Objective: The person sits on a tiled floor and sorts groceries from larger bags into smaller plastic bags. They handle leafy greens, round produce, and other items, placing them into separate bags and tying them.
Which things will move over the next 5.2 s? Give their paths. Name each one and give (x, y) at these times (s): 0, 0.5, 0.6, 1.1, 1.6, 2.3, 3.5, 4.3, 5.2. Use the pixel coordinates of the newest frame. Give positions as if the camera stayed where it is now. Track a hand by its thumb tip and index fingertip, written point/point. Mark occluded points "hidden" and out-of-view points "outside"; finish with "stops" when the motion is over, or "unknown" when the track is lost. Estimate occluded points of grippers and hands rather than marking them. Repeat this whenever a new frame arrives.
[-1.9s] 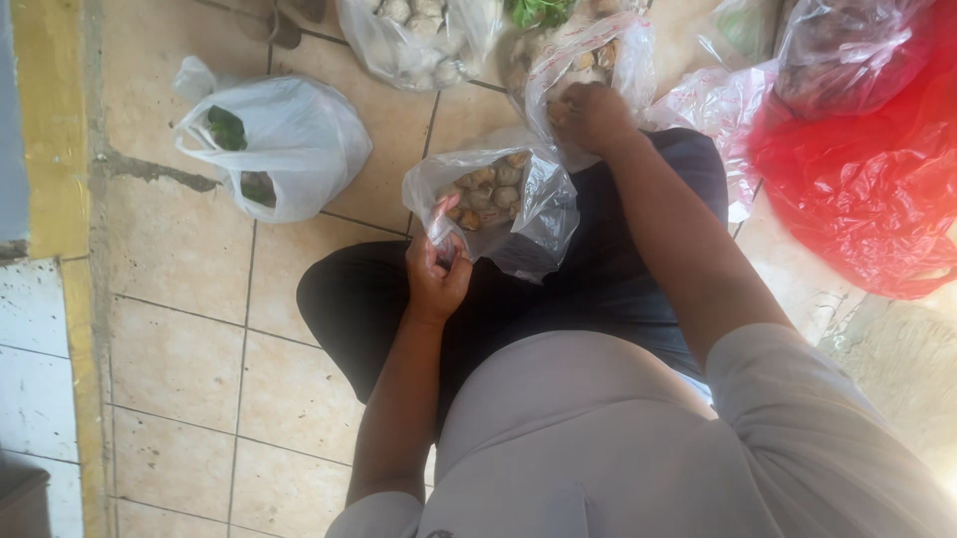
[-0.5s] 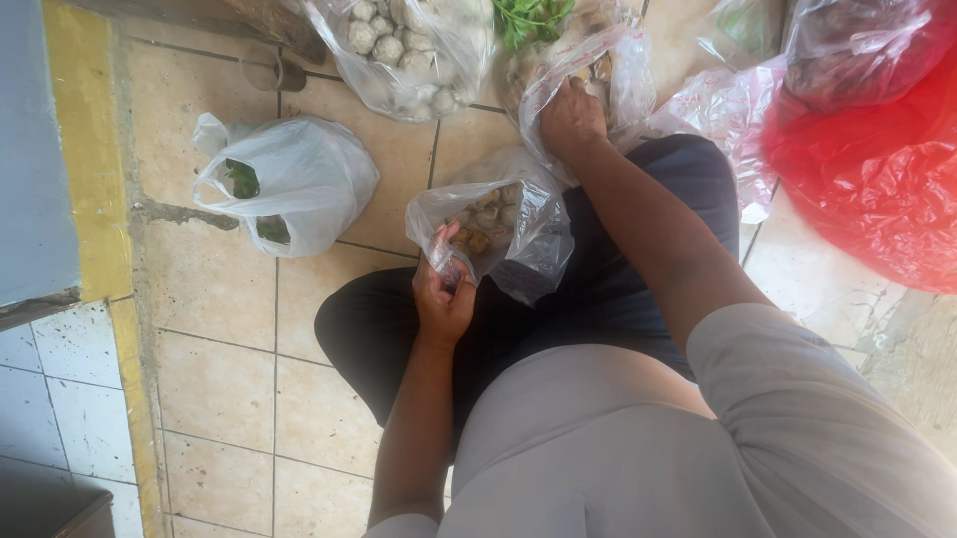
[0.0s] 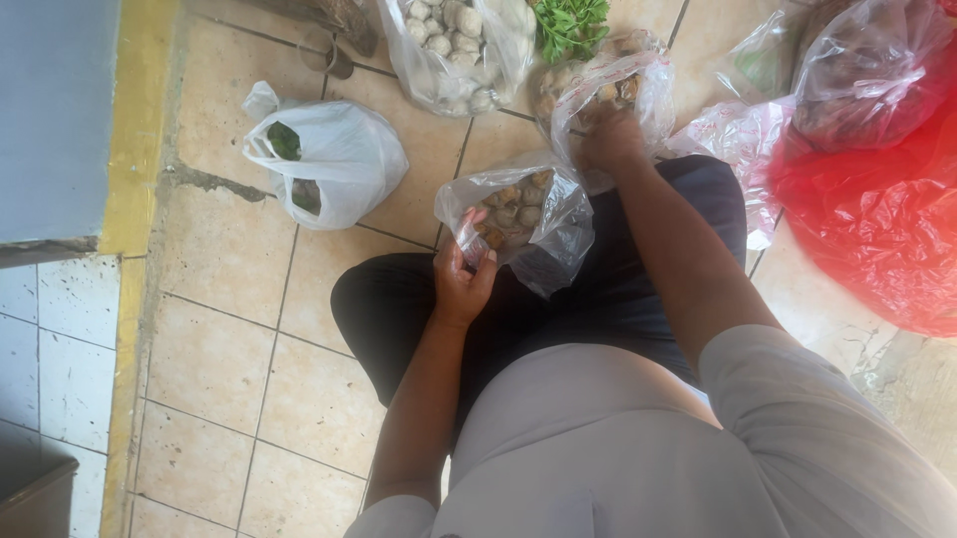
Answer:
right hand: (590, 127)/(596, 114) (554, 192)/(560, 182) (581, 128)/(587, 130) (581, 130)/(598, 106) (567, 211)/(570, 185) (600, 111)/(609, 99) (604, 115)/(616, 85) (604, 107)/(630, 74) (583, 196)/(581, 169)

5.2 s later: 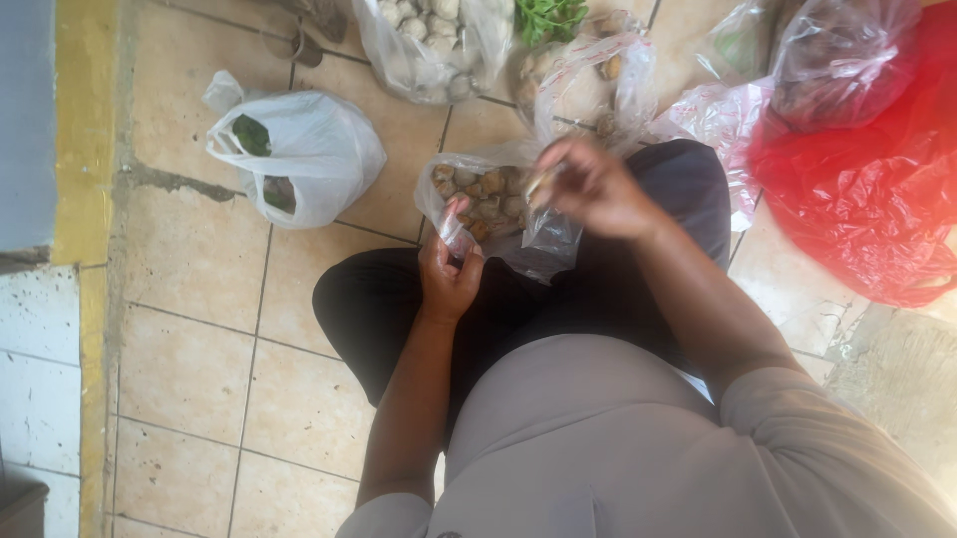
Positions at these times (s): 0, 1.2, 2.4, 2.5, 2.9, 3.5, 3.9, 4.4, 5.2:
small clear plastic bag with handles: (493, 206) (484, 205) (502, 194) (502, 192) (490, 201) (469, 205) (469, 213) (441, 233) (476, 195)
left hand: (473, 251)/(455, 200) (473, 252)/(454, 202) (471, 236)/(450, 193) (468, 234)/(449, 191) (451, 236)/(431, 199) (380, 216)/(382, 196) (409, 204)/(411, 183) (396, 204)/(396, 187) (323, 237)/(288, 216)
right hand: (553, 191)/(549, 164) (535, 190)/(531, 162) (613, 92)/(609, 89) (606, 100)/(603, 93) (498, 229)/(492, 205) (493, 139)/(484, 116) (433, 184)/(430, 165) (440, 205)/(440, 181) outside

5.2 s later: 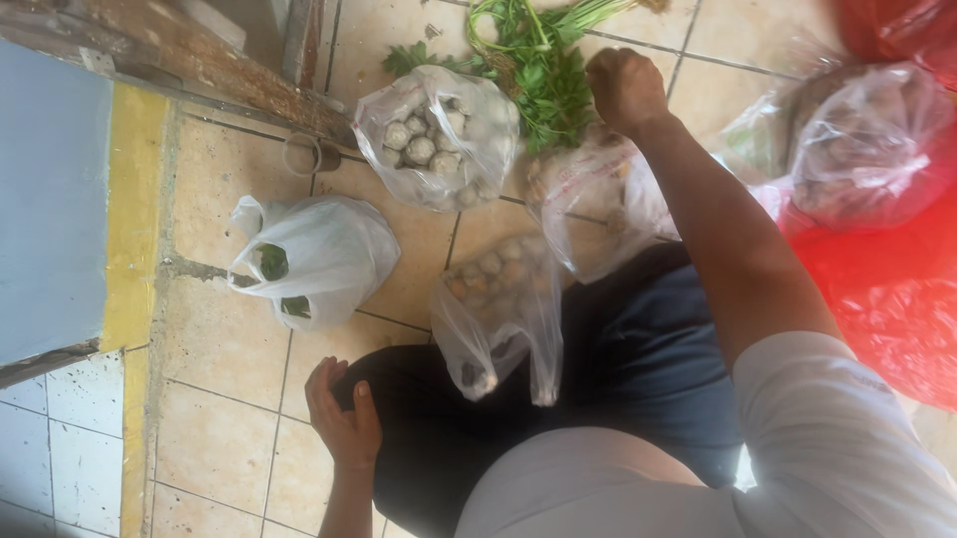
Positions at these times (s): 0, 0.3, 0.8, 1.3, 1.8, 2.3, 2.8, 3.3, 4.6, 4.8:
leafy celery sprig: hidden hidden hidden hidden (652, 28) (775, 50) (603, 21) (543, 48) (525, 38) (551, 224)
bunch of celery with roots: (541, 72) (543, 63) (565, 75) (683, 31) (599, 34) (481, 22) (472, 7) (476, 35) stops
brown celery root clump: hidden hidden hidden hidden hidden (639, 70) hidden hidden hidden (615, 122)
left hand: (361, 380)/(330, 359) (366, 359)/(341, 338) (372, 356)/(352, 337) (598, 134)/(586, 119) (611, 56)/(614, 70) (514, 26)/(508, 33) (557, 41)/outside (597, 60)/(598, 55) outside (475, 167)/(484, 173)
right hand: (592, 70)/(590, 71) (582, 31)/(582, 4) (645, 65)/(652, 66) (682, 77)/(676, 88) (628, 80)/(623, 77) (721, 66)/(696, 70) (642, 68)/(652, 53) (643, 57)/(653, 47) (664, 58)/(694, 32) (595, 232)/(648, 157)

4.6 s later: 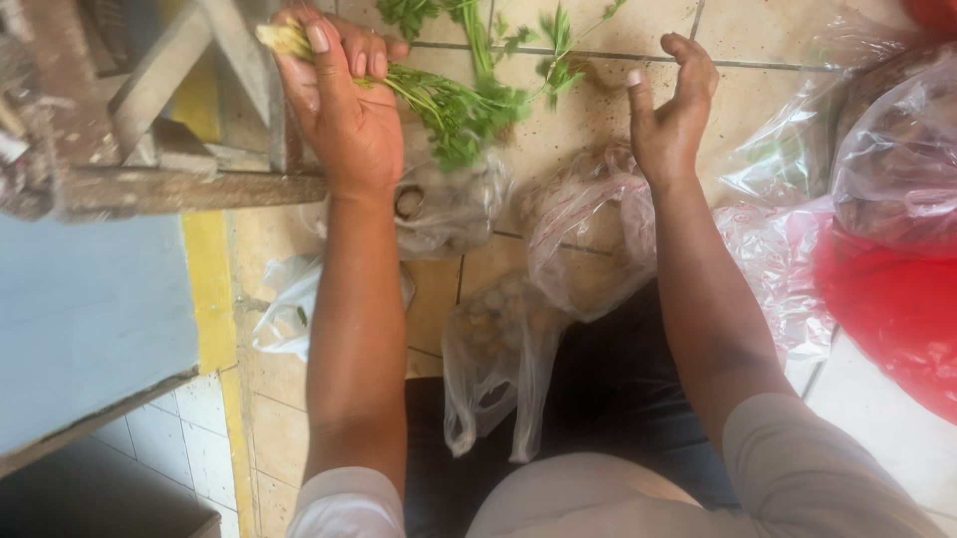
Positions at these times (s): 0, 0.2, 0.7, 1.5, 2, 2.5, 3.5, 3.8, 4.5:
small clear plastic bag with handles: (498, 341) (498, 341) (498, 341) (479, 373) (428, 496) (428, 496) (428, 496) (476, 398) (451, 397)
leafy celery sprig: (426, 97) (457, 305) (546, 411) (712, 394) (582, 407) (478, 463) outside outside (489, 467)
left hand: (327, 35)/(335, 24) (357, 261)/(379, 258) (501, 399)/(533, 377) (436, 421)/(446, 406) (474, 477)/(397, 448) (493, 482)/(501, 461) (455, 480)/(399, 464) (447, 409)/(414, 388) (446, 426)/(437, 391)
right hand: (633, 68)/(668, 34) (523, 299)/(567, 224) (524, 445)/(529, 424) (682, 321)/(700, 303) (582, 391)/(571, 341) (915, 353)/outside outside outside (478, 479)/(465, 453)

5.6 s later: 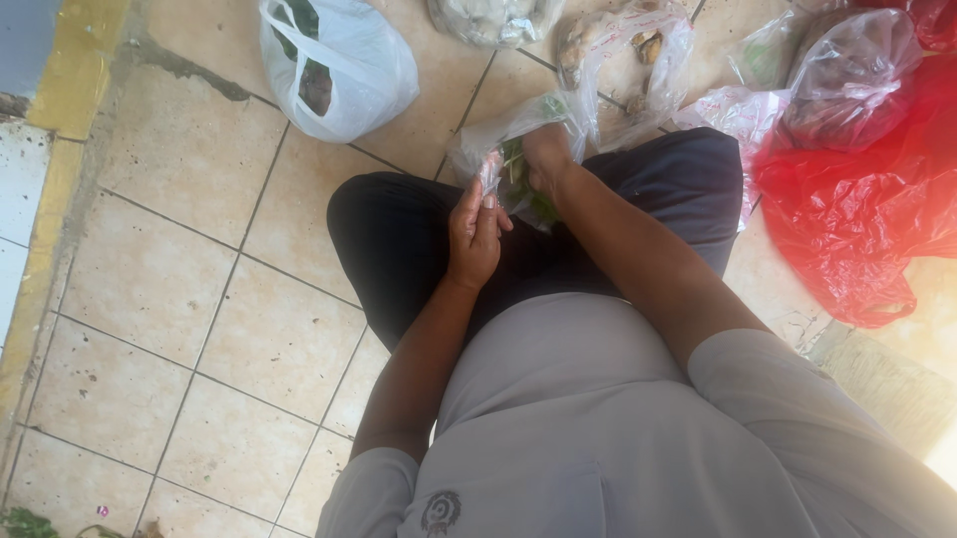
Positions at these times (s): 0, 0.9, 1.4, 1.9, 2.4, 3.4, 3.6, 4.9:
small clear plastic bag with handles: (513, 146) (525, 151) (527, 143) (544, 162) (530, 187) (501, 165) (493, 162) (501, 169)
leafy celery sprig: (523, 172) (516, 167) (519, 161) (519, 160) (509, 185) hidden hidden hidden
left hand: (491, 197)/(491, 160) (489, 192)/(488, 156) (487, 192)/(488, 155) (462, 144)/(463, 138) (460, 130)/(471, 125) (509, 148)/(512, 123) (518, 178)/(530, 147) (529, 162)/(533, 171)
right hand: (529, 114)/(521, 114) (543, 120)/(535, 117) (496, 132)/(507, 118) (646, 156)/(648, 134) (571, 102)/(587, 90) (531, 184)/(523, 171) (533, 179)/(524, 176) (532, 184)/(517, 181)

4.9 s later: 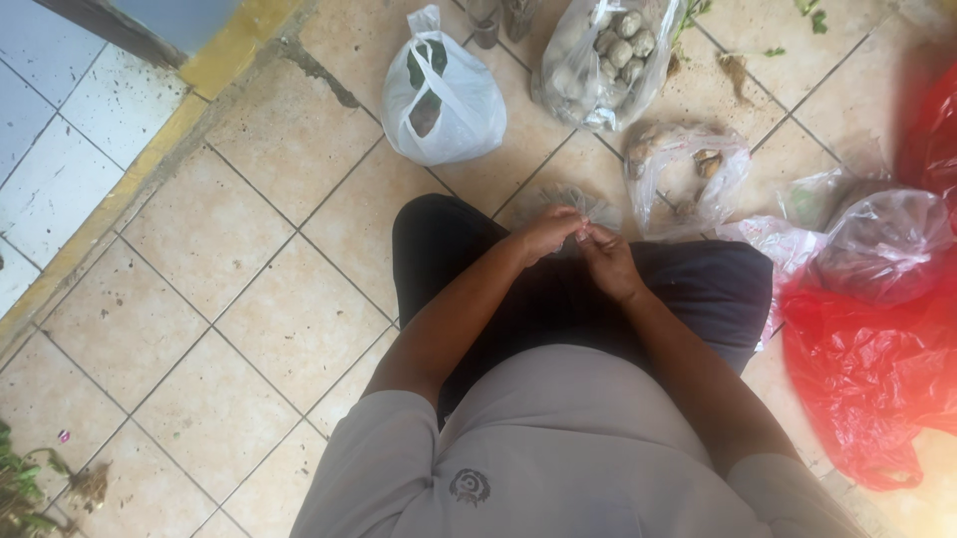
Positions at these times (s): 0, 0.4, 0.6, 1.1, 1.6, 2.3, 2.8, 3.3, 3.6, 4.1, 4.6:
small clear plastic bag with handles: (561, 212) (586, 208) (588, 207) (576, 216) (564, 220) (338, 121) (338, 152) (364, 113) stops
leafy celery sprig: hidden hidden hidden hidden (561, 220) (334, 137) (339, 162) (363, 109) stops
left hand: (584, 217)/(584, 227) (592, 205)/(594, 179) (592, 222)/(623, 177) (567, 220)/(590, 203) (537, 216)/(548, 201) (304, 85)/(296, 73) (305, 130)/(297, 124) (677, 323)/(702, 263) (546, 148)/(537, 139) (531, 144)/(560, 136) (671, 187)/(637, 142)
right hand: (582, 235)/(569, 229) (595, 219)/(587, 226) (605, 227)/(602, 228) (604, 234)/(604, 231) (787, 224)/(737, 198) (778, 217)/(721, 199) (776, 223)/(721, 206) (694, 253)/(648, 193) (752, 263)/(671, 173) (694, 203)/(701, 192) (728, 184)/(775, 181)

